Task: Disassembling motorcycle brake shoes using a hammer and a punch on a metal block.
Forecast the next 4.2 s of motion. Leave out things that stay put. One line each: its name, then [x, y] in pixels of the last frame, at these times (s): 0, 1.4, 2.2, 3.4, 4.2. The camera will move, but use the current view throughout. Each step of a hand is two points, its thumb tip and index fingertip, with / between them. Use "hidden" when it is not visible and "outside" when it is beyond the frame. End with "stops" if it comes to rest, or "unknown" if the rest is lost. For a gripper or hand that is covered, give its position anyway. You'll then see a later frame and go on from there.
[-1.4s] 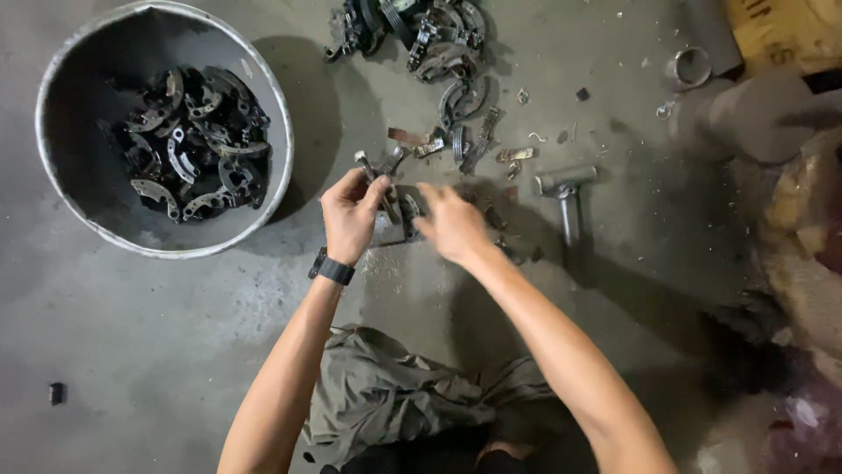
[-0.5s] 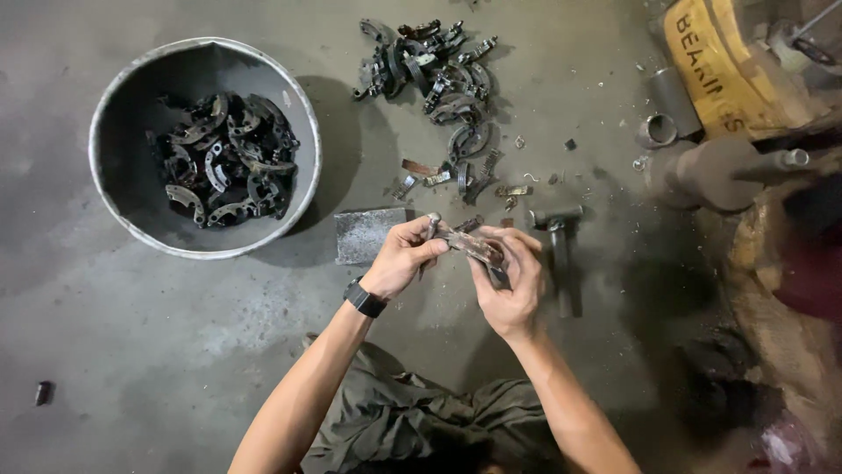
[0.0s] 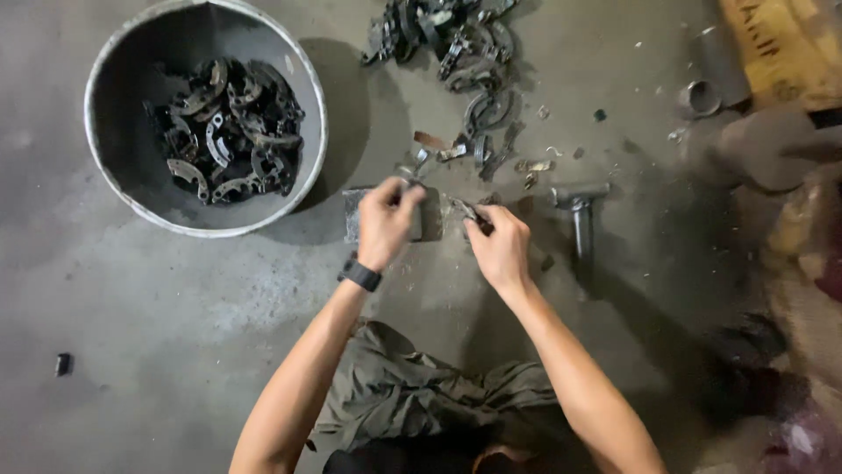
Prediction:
metal T-shaped hammer: [581, 215] [580, 237] [570, 238] [572, 231] [549, 240]
slim steel punch: [405, 184] [463, 197] [475, 212] [466, 211] [462, 196]
curved metal brake shoe: [474, 216] [463, 225] hidden hidden [450, 228]
left hand: [426, 198]/[413, 202] [470, 202]/[471, 194] [468, 213]/[486, 204] [465, 216]/[479, 209] [469, 206]/[473, 193]
right hand: [469, 222]/[477, 208] [555, 257]/[559, 255] [548, 263]/[550, 242] [545, 253]/[570, 215] [529, 267]/[537, 239]

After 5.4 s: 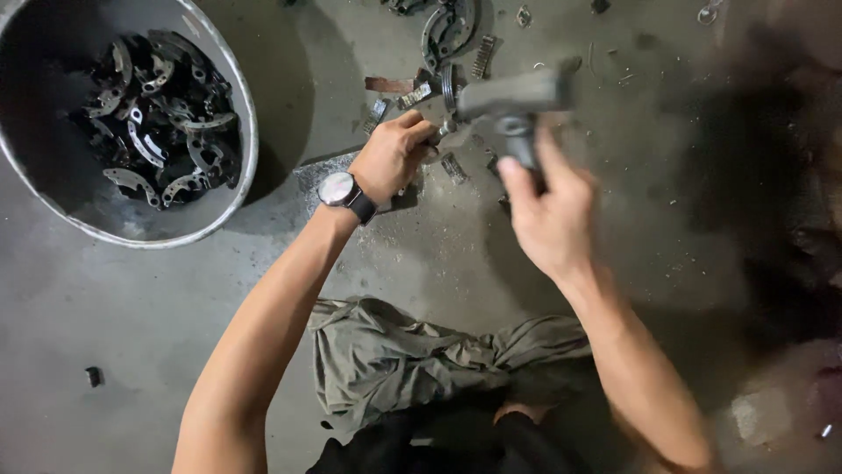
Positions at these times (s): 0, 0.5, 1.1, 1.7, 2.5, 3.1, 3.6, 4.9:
metal T-shaped hammer: [520, 129] [539, 134] [629, 162] [586, 182] [586, 182] [446, 200] [410, 202] [409, 206]
slim steel punch: [437, 136] [420, 135] [457, 270] stops
curved metal brake shoe: [407, 188] [409, 197] [421, 195] [340, 245] [394, 199] [405, 192] stops
left hand: [428, 149]/[434, 134] [416, 158]/[423, 140] [415, 181]/[416, 169] [342, 260]/[321, 230] [391, 205]/[378, 187] [392, 208]/[382, 191] [394, 207]/[381, 196] [392, 208]/[380, 200]
right hand: [508, 163]/[524, 115] [527, 177]/[542, 126] [613, 190]/[628, 178] [393, 235]/[373, 190] [562, 176]/[615, 139] [467, 216]/[474, 196] [428, 222]/[436, 179] [438, 220]/[466, 148]

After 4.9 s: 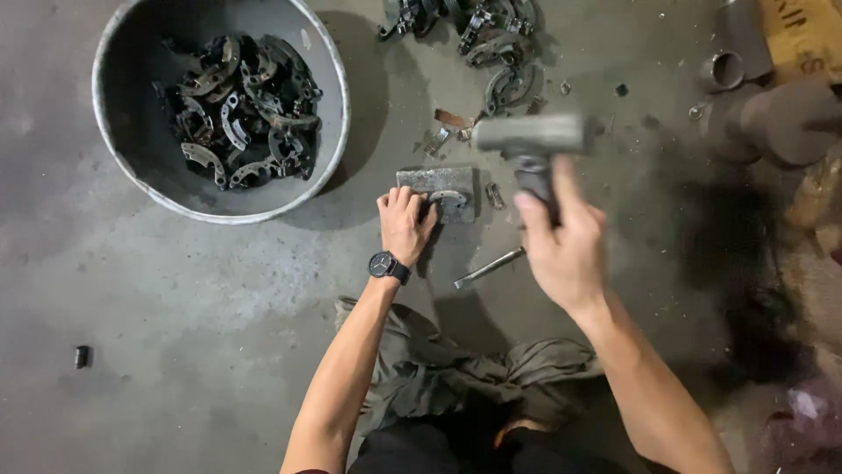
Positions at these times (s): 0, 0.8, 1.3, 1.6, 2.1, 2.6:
metal T-shaped hammer: [531, 166] [498, 186] [470, 187] [492, 202] [543, 197] [568, 212]
right hand: [521, 197]/[548, 148] [491, 215]/[502, 179] [472, 211]/[480, 171] [483, 217]/[490, 206] [532, 222]/[557, 176] [535, 228]/[539, 214]

